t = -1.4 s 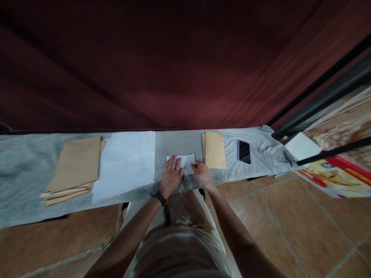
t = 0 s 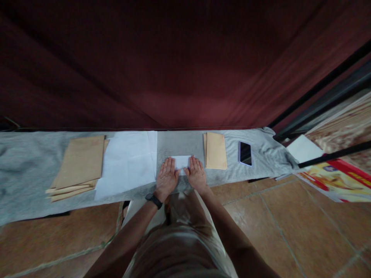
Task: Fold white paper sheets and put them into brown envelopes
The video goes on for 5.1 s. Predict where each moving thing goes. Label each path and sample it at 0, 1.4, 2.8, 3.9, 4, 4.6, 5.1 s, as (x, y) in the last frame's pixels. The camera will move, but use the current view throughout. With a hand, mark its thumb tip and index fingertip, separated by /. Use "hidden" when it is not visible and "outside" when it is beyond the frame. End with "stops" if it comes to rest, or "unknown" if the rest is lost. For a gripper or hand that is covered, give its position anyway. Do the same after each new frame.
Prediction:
left hand: (177, 171)/(173, 160) (183, 185)/(179, 171) (180, 171)/(174, 159) (182, 176)/(181, 163) (180, 174)/(182, 162) (176, 165)/(175, 162) (172, 168)/(170, 169)
right hand: (185, 169)/(190, 158) (184, 173)/(185, 162) (189, 174)/(194, 164) (191, 166)/(191, 167) (192, 164)/(191, 167) (192, 168)/(193, 169) (195, 165)/(195, 166)

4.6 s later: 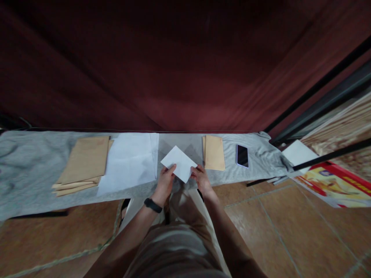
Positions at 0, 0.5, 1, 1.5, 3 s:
folded white paper sheet: (180, 164) (181, 165) (179, 169) (183, 166) (186, 168)
left hand: (176, 164)/(176, 162) (173, 167)/(171, 168) (169, 163)/(167, 167) (173, 165)/(171, 166) (88, 166)/(75, 164)
right hand: (191, 167)/(192, 169) (194, 165)/(194, 166) (192, 166)/(192, 169) (194, 165)/(194, 167) (191, 178)/(185, 169)

